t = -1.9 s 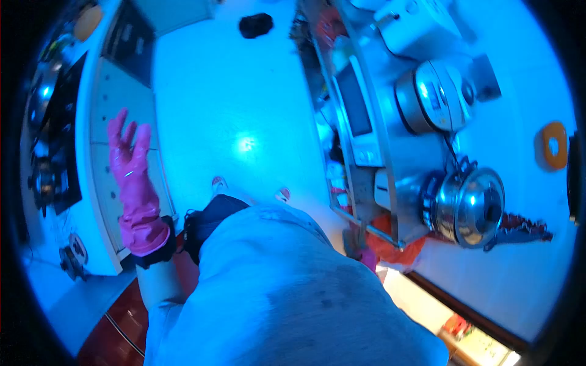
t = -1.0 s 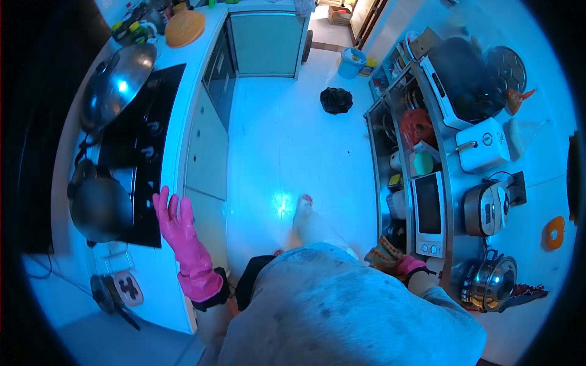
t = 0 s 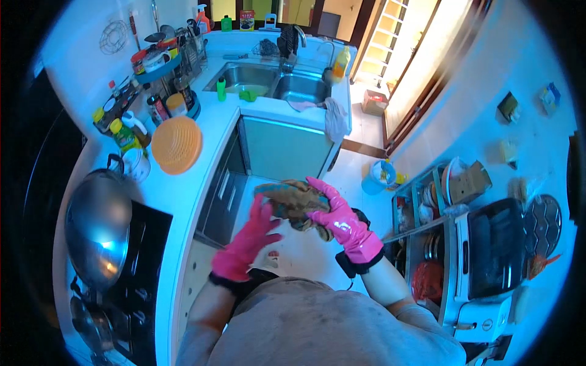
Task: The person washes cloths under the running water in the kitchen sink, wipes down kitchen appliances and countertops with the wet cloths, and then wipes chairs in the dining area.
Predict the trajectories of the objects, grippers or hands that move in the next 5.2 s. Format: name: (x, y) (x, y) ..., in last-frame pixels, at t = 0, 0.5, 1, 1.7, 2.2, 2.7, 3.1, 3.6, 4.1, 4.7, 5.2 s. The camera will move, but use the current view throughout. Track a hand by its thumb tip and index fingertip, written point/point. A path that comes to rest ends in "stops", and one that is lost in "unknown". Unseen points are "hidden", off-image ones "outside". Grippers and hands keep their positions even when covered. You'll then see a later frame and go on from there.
brown patterned cloth: (295, 203) (276, 119) (265, 88) (292, 98) (291, 103) (291, 103) (291, 103) (291, 103) (291, 103) (291, 103) (301, 100)
pale pinkish-grey cloth: (335, 119) (335, 119) (321, 100) (310, 82) (310, 82) (310, 82) (310, 82) (310, 82) (310, 82) (314, 105) (315, 104)
left hand: (271, 210)/(267, 198) (273, 92)/(280, 95) (266, 62)/(263, 63) (285, 88)/(284, 94) (296, 85)/(304, 86) (302, 75)/(304, 81) (319, 68)/(322, 72) (335, 53)/(342, 53) (337, 52)/(343, 54) (312, 115)/(310, 109) (313, 117)/(318, 109)
right hand: (310, 211)/(312, 180) (349, 119)/(358, 107) (318, 76)/(319, 73) (299, 58)/(297, 52) (298, 79)/(297, 81) (302, 87)/(298, 90) (344, 54)/(343, 56) (343, 49)/(347, 51) (344, 49)/(347, 53) (356, 78)/(356, 80) (368, 100)/(365, 104)

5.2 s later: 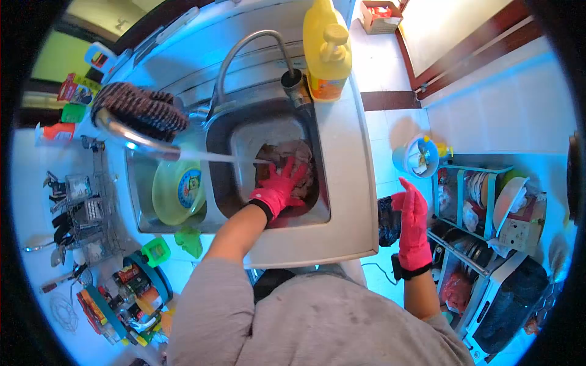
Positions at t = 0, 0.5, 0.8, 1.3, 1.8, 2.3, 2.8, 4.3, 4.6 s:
brown patterned cloth: (266, 165) (279, 201) (297, 204) (299, 193) (301, 192) (295, 186) (295, 186) (295, 186) hidden
pale pinkish-grey cloth: (293, 160) (294, 170) (289, 162) (287, 171) (291, 164) (283, 176) (295, 153) (254, 185) (254, 184)
left hand: (301, 194)/(302, 163) (291, 180)/(286, 160) (305, 188)/(305, 161) (286, 190)/(284, 163) (303, 190)/(297, 163) (281, 173)/(271, 147) (308, 179)/(297, 145) (247, 174)/(246, 170) (252, 181)/(250, 167)
right hand: (412, 190)/(403, 180) (411, 202)/(401, 198) (402, 200)/(394, 194) (407, 201)/(401, 195) (384, 201)/(381, 195) (394, 208)/(389, 201) (396, 206)/(391, 201) (290, 172)/(281, 160) (271, 167)/(269, 162)

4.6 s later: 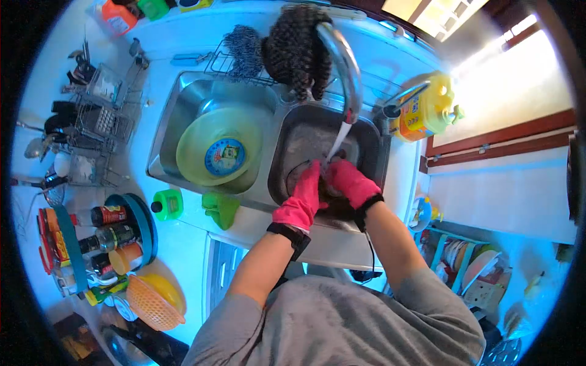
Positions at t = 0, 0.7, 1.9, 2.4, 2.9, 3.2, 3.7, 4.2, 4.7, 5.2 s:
pale pinkish-grey cloth: (322, 178) (318, 168) (330, 162) (336, 167) (328, 160) (339, 174) (323, 159) (329, 159) (324, 164) (324, 160)
left hand: (332, 176)/(321, 162) (324, 162)/(332, 158) (320, 159)/(330, 150) (315, 152)/(319, 148) (344, 161)/(341, 147) (342, 158)/(336, 154) (304, 143)/(331, 140) (342, 155)/(339, 152) (291, 141)/(296, 142) (311, 124)/(321, 122)
right hand: (329, 171)/(327, 166) (321, 166)/(325, 161) (334, 150)/(333, 150) (338, 150)/(337, 141) (321, 180)/(328, 168) (335, 153)/(333, 153) (329, 174)/(331, 157) (327, 158)/(332, 155) (356, 145)/(350, 148) (326, 180)/(322, 159)

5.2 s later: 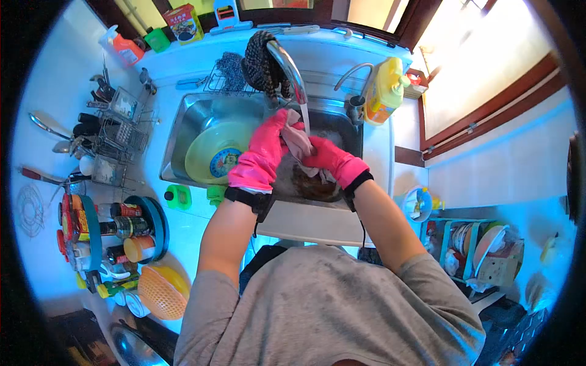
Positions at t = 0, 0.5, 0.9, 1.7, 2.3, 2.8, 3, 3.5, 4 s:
pale pinkish-grey cloth: (298, 142) (307, 136) (325, 144) (311, 136) (309, 138) (300, 156) (281, 157) (291, 169) hidden
left hand: (280, 112)/(290, 112) (259, 108)/(268, 105) (315, 140)/(324, 132) (314, 147)/(310, 127) (315, 138)/(311, 140) (294, 135)/(287, 139) (284, 132)/(276, 142) (288, 170)/(283, 165) (301, 176)/(304, 159)
right hand: (304, 161)/(299, 145) (331, 122)/(329, 121) (345, 118)/(335, 125) (340, 131)/(313, 130) (305, 135)/(311, 127) (303, 138)/(301, 137) (310, 169)/(314, 158) (316, 194)/(318, 190) (320, 192)/(320, 187)

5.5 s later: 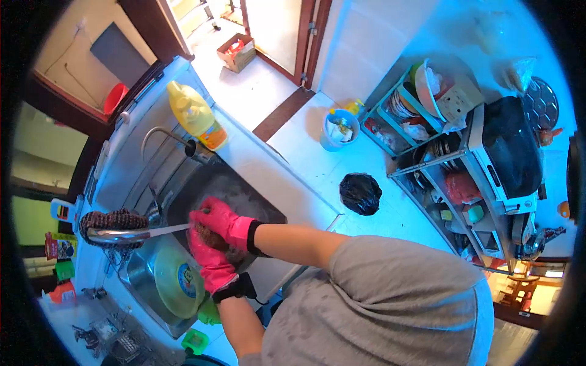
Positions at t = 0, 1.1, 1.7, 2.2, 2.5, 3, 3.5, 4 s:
brown patterned cloth: (212, 238) hidden (230, 217) (229, 206) (227, 205) hidden hidden hidden
pale pinkish-grey cloth: hidden hidden hidden (236, 245) (231, 234) (185, 239) (192, 244) (197, 215)
left hand: (208, 223)/(204, 217) (227, 224)/(224, 219) (214, 206)/(221, 202) (234, 235)/(219, 228) (220, 233)/(213, 229) (152, 250)/(151, 244) (165, 262)/(168, 254) (186, 239)/(185, 225)
right hand: (192, 213)/(202, 205) (211, 237)/(211, 226) (235, 197)/(233, 194) (243, 197)/(239, 195) (242, 196)/(239, 195) (219, 238)/(201, 214) (214, 224)/(205, 217) (193, 195)/(188, 193)

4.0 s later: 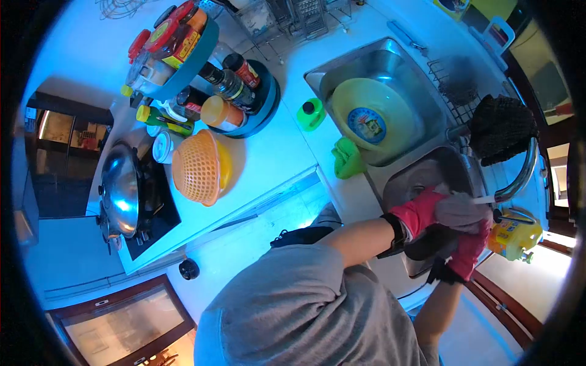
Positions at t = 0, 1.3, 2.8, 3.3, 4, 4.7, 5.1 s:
brown patterned cloth: hidden hidden (430, 199) (412, 216) (451, 210) (451, 215) (458, 214)
pale pinkish-grey cloth: (460, 212) (459, 198) hidden (418, 194) (415, 194) stops
left hand: (448, 193)/(455, 192) (451, 217)/(459, 200) (426, 242)/(432, 240) (419, 196)/(421, 191) (442, 209)/(449, 196) (447, 184)/(453, 196) (459, 217)/(459, 210)
right hand: (477, 220)/(475, 207) (458, 209)/(469, 199) (425, 213)/(425, 206) (420, 225)/(426, 213) (459, 226)/(474, 216) (476, 224)/(466, 209) (475, 210)/(463, 199)

